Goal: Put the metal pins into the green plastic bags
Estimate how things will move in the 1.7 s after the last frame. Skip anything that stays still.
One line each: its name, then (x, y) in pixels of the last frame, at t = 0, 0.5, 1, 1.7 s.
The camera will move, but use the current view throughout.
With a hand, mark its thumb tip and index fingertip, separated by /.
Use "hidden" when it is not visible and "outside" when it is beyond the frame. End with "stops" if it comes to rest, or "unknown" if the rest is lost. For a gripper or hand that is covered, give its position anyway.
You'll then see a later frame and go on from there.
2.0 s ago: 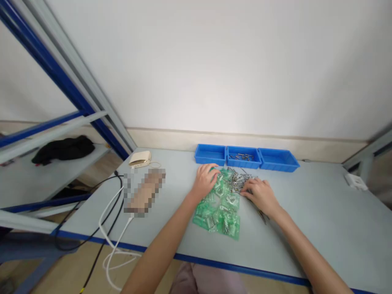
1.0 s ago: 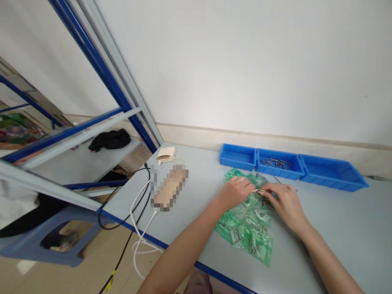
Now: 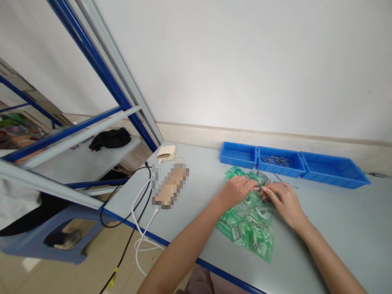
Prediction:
metal pin: (260, 189) (257, 188) (258, 189) (254, 172)
left hand: (257, 189)/(252, 187) (257, 188)/(251, 187) (257, 189)/(251, 188) (224, 174)/(228, 175)
right hand: (262, 188)/(262, 197) (261, 192)/(259, 189) (261, 192)/(259, 190) (253, 171)/(255, 181)

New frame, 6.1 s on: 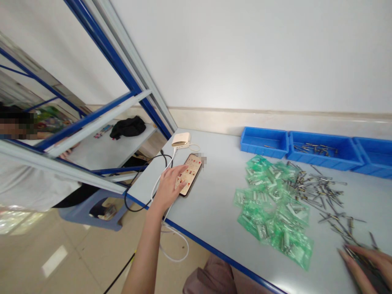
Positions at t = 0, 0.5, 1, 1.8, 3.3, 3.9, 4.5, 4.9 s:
metal pin: hidden hidden (359, 243) (288, 180) (288, 182) (288, 183) (286, 166) (344, 136)
left hand: (187, 181)/(188, 167) (188, 180)/(188, 167) (189, 175)/(189, 160) (287, 182)/(280, 182) (288, 183)/(279, 184) (287, 184)/(277, 188) (269, 165)/(271, 180) (267, 165)/(270, 179)

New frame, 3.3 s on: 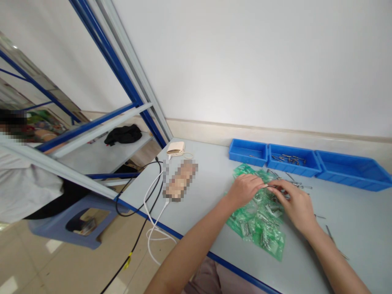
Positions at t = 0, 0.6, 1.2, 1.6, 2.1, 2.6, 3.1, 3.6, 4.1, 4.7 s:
metal pin: (266, 186) (266, 187) (264, 172) (305, 149) hidden hidden hidden hidden hidden hidden
metal pin: hidden hidden hidden hidden (320, 228) (318, 218) (271, 192) (274, 191) (275, 195) (274, 196)
left hand: (266, 186)/(260, 188) (266, 187)/(259, 191) (251, 171)/(253, 184) (249, 171)/(253, 184) (260, 178)/(257, 189) (266, 187)/(263, 183) (270, 193)/(265, 188) (270, 192)/(266, 189) (268, 190)/(260, 198) (270, 192)/(269, 192)
right hand: (270, 189)/(268, 186) (270, 189)/(267, 188) (262, 171)/(265, 182) (307, 149)/(305, 152) (318, 226)/(315, 220) (314, 209)/(312, 209) (270, 188)/(269, 189) (274, 186)/(276, 193) (276, 193)/(277, 202) (275, 190)/(274, 193)

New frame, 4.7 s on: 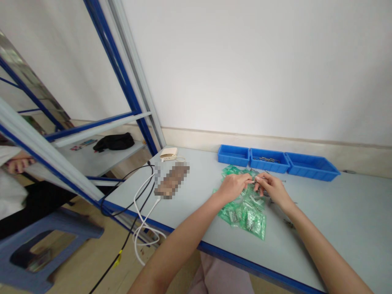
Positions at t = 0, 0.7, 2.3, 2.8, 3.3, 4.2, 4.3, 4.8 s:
metal pin: (254, 180) (254, 179) (252, 162) (234, 153) (234, 153) (239, 145) (250, 145) (273, 157)
left hand: (252, 182)/(251, 184) (251, 180)/(249, 183) (235, 165)/(236, 173) (158, 170)/(161, 171) (167, 179)/(170, 175) (167, 181)/(169, 175) (170, 180)/(172, 174) (170, 177)/(172, 169)
right hand: (254, 177)/(255, 183) (255, 178)/(256, 186) (257, 163)/(262, 167) unknown

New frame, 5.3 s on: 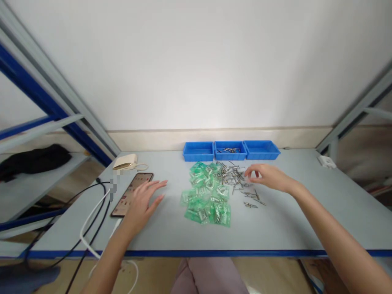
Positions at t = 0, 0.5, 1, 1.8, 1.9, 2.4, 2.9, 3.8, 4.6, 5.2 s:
metal pin: hidden (249, 194) (223, 177) (221, 175) (220, 177) (221, 176) (221, 176) (221, 177) (222, 176) (225, 152)
left hand: (164, 196)/(167, 185) (229, 182)/(230, 180) (220, 180)/(219, 180) (218, 177)/(217, 179) (218, 176)/(217, 179) (219, 177)/(219, 182) (220, 177)/(219, 182) (221, 177)/(220, 183) (221, 177)/(219, 181) (216, 174)/(216, 181)
right hand: (247, 178)/(245, 178) (254, 195)/(254, 196) (226, 175)/(226, 177) (223, 175)/(224, 179) (222, 177)/(222, 177) (223, 177)/(223, 178) (222, 179)/(223, 178) (223, 177)/(223, 181) (223, 178)/(223, 183) (225, 150)/(228, 160)

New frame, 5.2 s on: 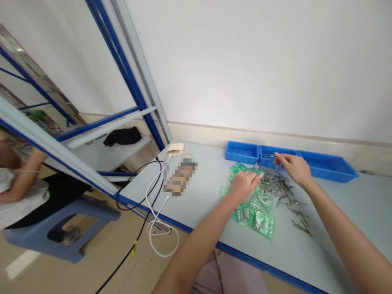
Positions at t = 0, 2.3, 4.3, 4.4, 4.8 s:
left hand: (261, 177)/(258, 185) (178, 176)/(179, 169) (230, 178)/(231, 170) (253, 184)/(255, 175) (263, 178)/(260, 178)

